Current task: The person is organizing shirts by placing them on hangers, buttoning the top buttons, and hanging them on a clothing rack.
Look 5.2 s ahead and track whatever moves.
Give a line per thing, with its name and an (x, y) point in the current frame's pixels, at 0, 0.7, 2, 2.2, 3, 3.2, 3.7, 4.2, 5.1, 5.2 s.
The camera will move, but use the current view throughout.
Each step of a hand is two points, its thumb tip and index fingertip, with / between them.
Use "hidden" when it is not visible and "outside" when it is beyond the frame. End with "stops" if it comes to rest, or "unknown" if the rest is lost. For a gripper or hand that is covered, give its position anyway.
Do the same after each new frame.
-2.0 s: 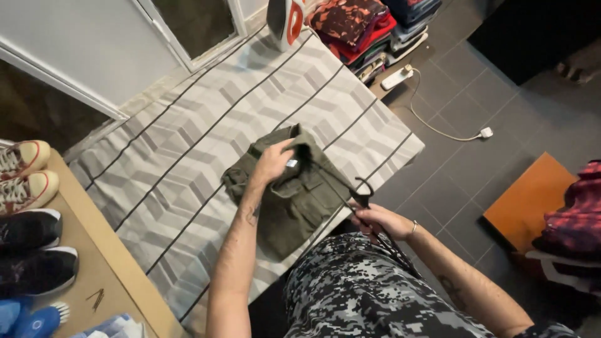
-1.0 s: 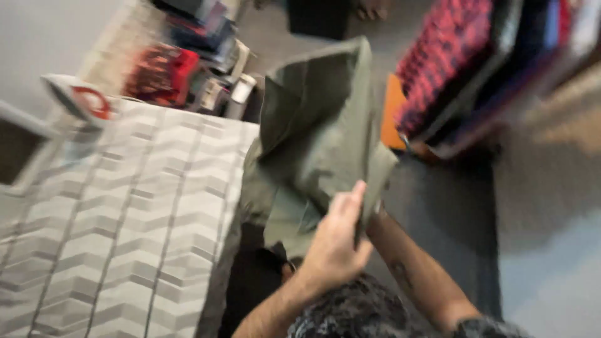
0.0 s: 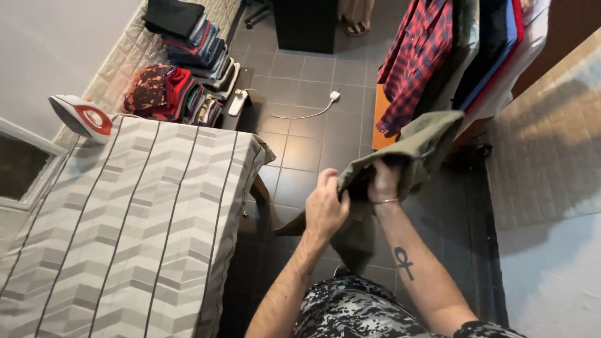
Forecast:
olive green button-up shirt: (390, 174) (367, 182) (343, 224) (346, 225) (330, 221) (334, 224) (327, 217) (326, 229) (177, 269) (158, 261)
black plastic hanger: (376, 169) (344, 171) (338, 194) (341, 194) (354, 188) (354, 187) (356, 179) (318, 212) (114, 287) (92, 277)
left hand: (349, 192)/(341, 183) (319, 174)/(321, 172) (304, 190)/(306, 188) (309, 188)/(311, 186) (292, 194)/(288, 179) (291, 193)/(289, 183) (283, 200)/(278, 196) (290, 238)/(286, 238) outside outside
right hand: (370, 153)/(382, 144) (332, 172)/(339, 163) (348, 192)/(348, 195) (349, 192)/(350, 196) (361, 175)/(359, 180) (362, 173)/(363, 176) (362, 163)/(364, 165) (324, 205)/(323, 201) (239, 186)/(246, 189) (222, 182)/(234, 182)

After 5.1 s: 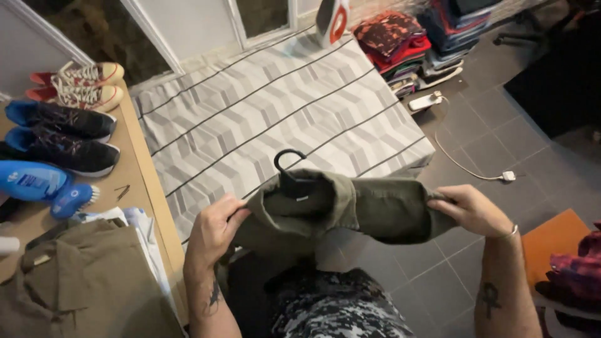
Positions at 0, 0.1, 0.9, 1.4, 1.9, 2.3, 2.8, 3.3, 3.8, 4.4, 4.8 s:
olive green button-up shirt: (333, 214) (322, 191) (299, 158) (304, 154) (297, 168) (297, 166) (296, 166) (295, 166) (293, 165) (290, 166) (293, 161)
black plastic hanger: (293, 184) (283, 159) (267, 107) stops
left hand: (248, 206)/(249, 208) (239, 185)/(238, 190) (246, 123)/(242, 125) (278, 131)/(273, 119) (275, 133)/(276, 135) (277, 135)/(278, 134) (282, 138)/(282, 136) (282, 142)/(282, 139) (280, 139)/(280, 140) (277, 138)/(281, 133) (270, 131)/(270, 125)
right hand: (429, 201)/(427, 207) (415, 182)/(422, 190) (336, 108)/(335, 110) (307, 121)/(310, 119) (286, 141)/(296, 138) (285, 139)/(296, 139) (285, 142)/(295, 139) (286, 140)/(291, 133) (279, 138)/(286, 129) (281, 141)/(290, 136) (290, 139)/(294, 136)

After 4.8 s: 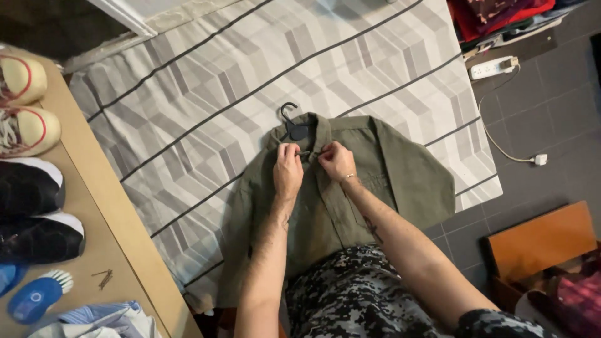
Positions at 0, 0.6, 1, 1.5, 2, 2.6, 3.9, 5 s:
left hand: (298, 157)/(299, 150) (316, 154)/(311, 153) (315, 154)/(313, 151) (317, 157)/(314, 156) (315, 155)/(312, 152) (314, 155)/(310, 153) (313, 157)/(310, 153) (313, 157)/(306, 150)
right hand: (320, 157)/(325, 150) (308, 145)/(306, 142) (309, 144)/(307, 141) (320, 151)/(311, 154) (318, 151)/(313, 149) (317, 153)/(311, 151) (312, 149)/(309, 149) (317, 156)/(313, 152)

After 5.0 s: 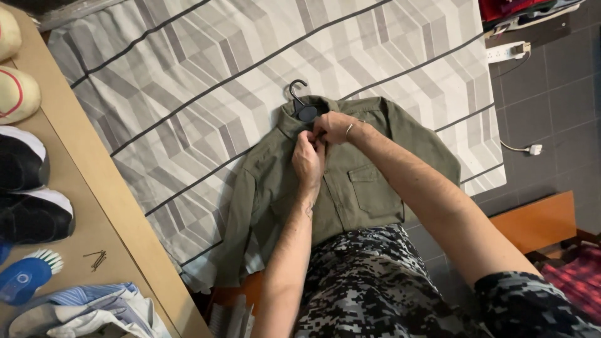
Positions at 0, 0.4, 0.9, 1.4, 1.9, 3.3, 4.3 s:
left hand: (318, 142)/(311, 135) (317, 144)/(309, 122) (316, 138)/(312, 121) (310, 140)/(309, 129) (314, 148)/(311, 144) (318, 146)/(318, 142) (318, 147)/(319, 142)

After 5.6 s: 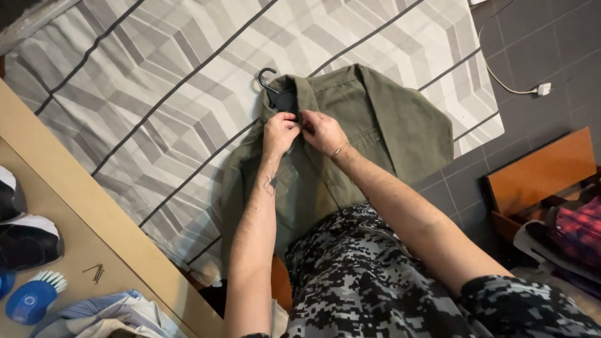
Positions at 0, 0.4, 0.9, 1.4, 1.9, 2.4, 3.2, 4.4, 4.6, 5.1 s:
olive green button-up shirt: (324, 167) (324, 169) (322, 169) (325, 168) (326, 170) (322, 167) (321, 180) outside outside outside
black plastic hanger: (282, 100) (282, 100) (282, 100) (282, 100) (282, 100) (282, 100) (289, 106) outside outside outside
left hand: (299, 128)/(296, 118) (294, 125)/(295, 118) (301, 129)/(296, 122) (300, 127)/(295, 118) (300, 130)/(297, 119) (293, 121)/(289, 116) (267, 141)/(263, 136) outside outside outside
right hand: (303, 133)/(302, 117) (302, 136)/(299, 117) (300, 134)/(302, 123) (310, 134)/(306, 119) (317, 138)/(317, 130) outside (357, 169)/(349, 150) outside outside outside

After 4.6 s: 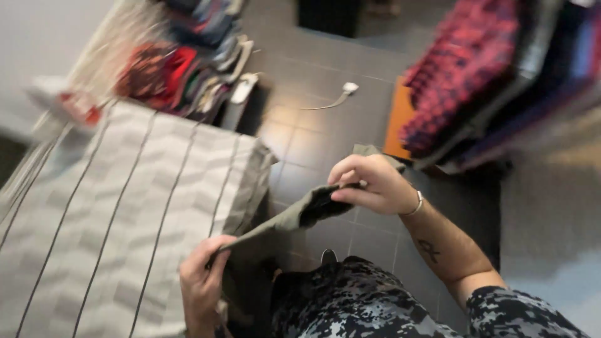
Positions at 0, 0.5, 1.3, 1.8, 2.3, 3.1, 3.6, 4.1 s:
olive green button-up shirt: (286, 225) (330, 149) outside outside outside outside outside outside
black plastic hanger: (333, 192) (386, 178) (385, 20) outside outside outside outside outside
left hand: (226, 246)/(233, 243) (280, 150)/(283, 155) (323, 70)/(323, 61) (296, 117)/(296, 113) (309, 84)/(310, 85) (332, 51)/(331, 55) unknown
right hand: (333, 194)/(333, 181) (400, 205)/(392, 197) (381, 60)/(377, 65) outside outside outside outside outside

